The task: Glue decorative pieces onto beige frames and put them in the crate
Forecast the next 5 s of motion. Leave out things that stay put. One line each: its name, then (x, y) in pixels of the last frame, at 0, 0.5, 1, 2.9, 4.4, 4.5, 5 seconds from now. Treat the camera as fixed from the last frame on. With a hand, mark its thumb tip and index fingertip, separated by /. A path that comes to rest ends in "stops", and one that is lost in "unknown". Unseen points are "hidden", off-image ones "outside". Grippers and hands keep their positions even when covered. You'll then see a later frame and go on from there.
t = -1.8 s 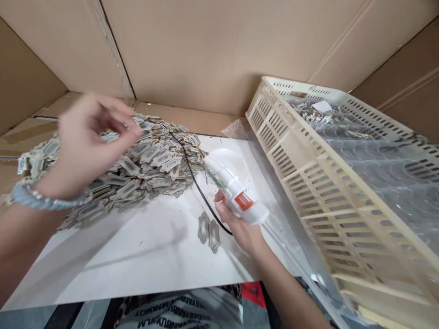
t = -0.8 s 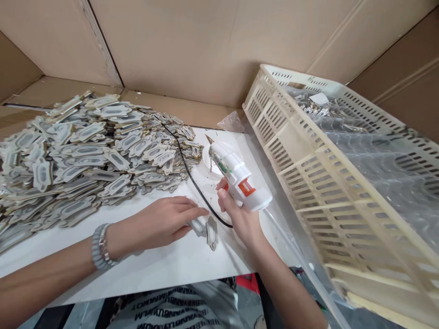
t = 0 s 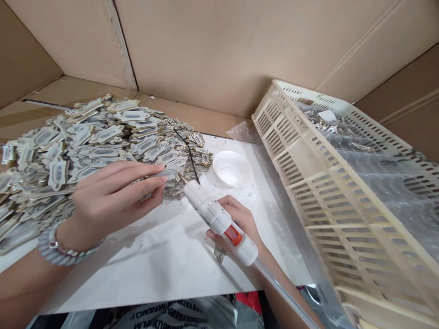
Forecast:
white hot glue gun: (221, 222) (218, 222) (221, 221) (240, 214) (222, 224) (224, 222) (233, 204)
beige ornamental frame: (160, 179) (156, 180) (157, 179) (170, 186) (151, 178) (150, 177) (112, 131)
left hand: (163, 182)/(164, 187) (161, 184)/(164, 189) (160, 183)/(162, 188) (178, 196)/(176, 177) (167, 184)/(157, 167) (167, 184)/(156, 169) (136, 136)/(104, 107)
right hand: (202, 234)/(211, 231) (201, 233)/(213, 234) (202, 232)/(212, 232) (211, 228)/(215, 217) (204, 234)/(215, 236) (205, 229)/(216, 233) (211, 218)/(221, 223)

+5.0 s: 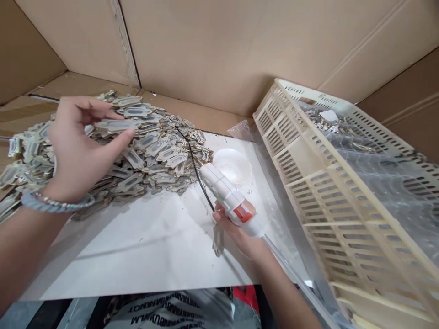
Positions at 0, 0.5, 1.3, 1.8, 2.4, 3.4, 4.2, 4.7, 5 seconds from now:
white hot glue gun: (232, 199) (234, 198) (254, 189) (228, 217) (213, 222) (215, 220) (235, 202) (238, 196) (223, 196)
beige ornamental frame: (115, 125) (138, 110) stops
beige ornamental frame: (218, 239) (218, 239) (220, 239) (170, 177) (159, 175) (157, 174) (200, 215) (213, 230) (209, 237)
left hand: (138, 131)/(109, 102) (160, 127)/(141, 86) (216, 234)/(222, 239) (171, 183)/(174, 181) (165, 179)/(164, 179) (163, 178)/(164, 181) (196, 220)/(188, 214) (190, 233)/(206, 236) unknown
right hand: (211, 212)/(220, 218) (215, 209)/(223, 215) (230, 197)/(232, 202) (211, 220)/(217, 222) (204, 226)/(205, 223) (203, 223)/(207, 224) (203, 221)/(203, 207) (223, 234)/(212, 221) (216, 242)/(206, 229)

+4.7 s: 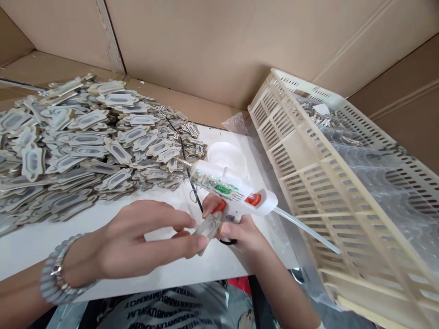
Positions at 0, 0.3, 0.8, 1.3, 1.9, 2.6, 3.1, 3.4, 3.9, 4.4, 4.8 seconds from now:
white hot glue gun: (233, 192) (218, 192) (207, 198) (244, 172) (209, 203) (200, 207) (200, 206) (201, 206) (201, 205) (230, 185) (295, 197)
beige ornamental frame: (208, 229) (203, 236) (196, 243) (180, 208) (159, 169) (153, 168) (152, 170) (152, 170) (151, 170) (145, 171) (97, 120)
right hand: (218, 233)/(206, 219) (211, 242)/(200, 227) (201, 238)/(198, 231) (224, 189)/(223, 189) (202, 210)/(206, 208) (199, 213)/(201, 211) (201, 212)/(202, 213) (200, 212)/(202, 214) (201, 213)/(203, 213) (211, 195)/(218, 196) (277, 195)/(263, 189)

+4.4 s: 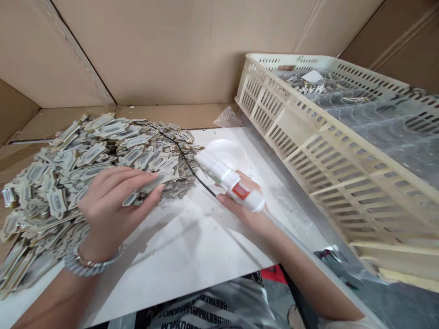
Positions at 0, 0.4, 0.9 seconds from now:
white hot glue gun: (230, 181) (297, 176) (283, 205)
beige ornamental frame: (147, 187) (98, 154) (104, 154)
left hand: (159, 184)/(158, 180) (109, 154)/(92, 142) (113, 149)/(93, 143)
right hand: (213, 194)/(221, 194) (277, 178)/(264, 176) (272, 195)/(264, 193)

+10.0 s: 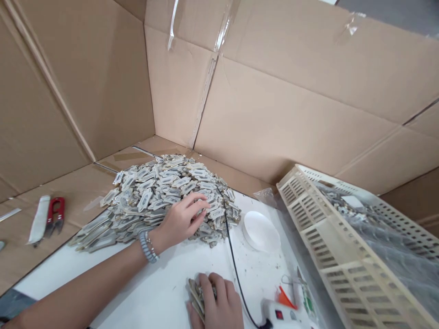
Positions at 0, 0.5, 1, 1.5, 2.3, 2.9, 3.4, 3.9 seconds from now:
white hot glue gun: (294, 313) (294, 313) (294, 313) (294, 313) (294, 313) (294, 313) (307, 313) hidden
beige ornamental frame: (199, 294) (224, 297) (226, 297) (238, 295) stops
beige ornamental frame: hidden (211, 289) (213, 279) (219, 267) (217, 263) stops
beige ornamental frame: (195, 302) (197, 299) (197, 299) (197, 299) (198, 279) (197, 266) (196, 257) (196, 257)
left hand: (202, 210)/(208, 210) (219, 233)/(220, 234) (214, 282)/(216, 282) (225, 261)/(223, 264) (196, 274)/(197, 277) (246, 274)/(244, 263) (287, 312)/(299, 302) unknown
right hand: (193, 295)/(197, 276) (229, 305)/(229, 285) (230, 304)/(229, 290) (262, 321)/(259, 305) outside outside outside outside

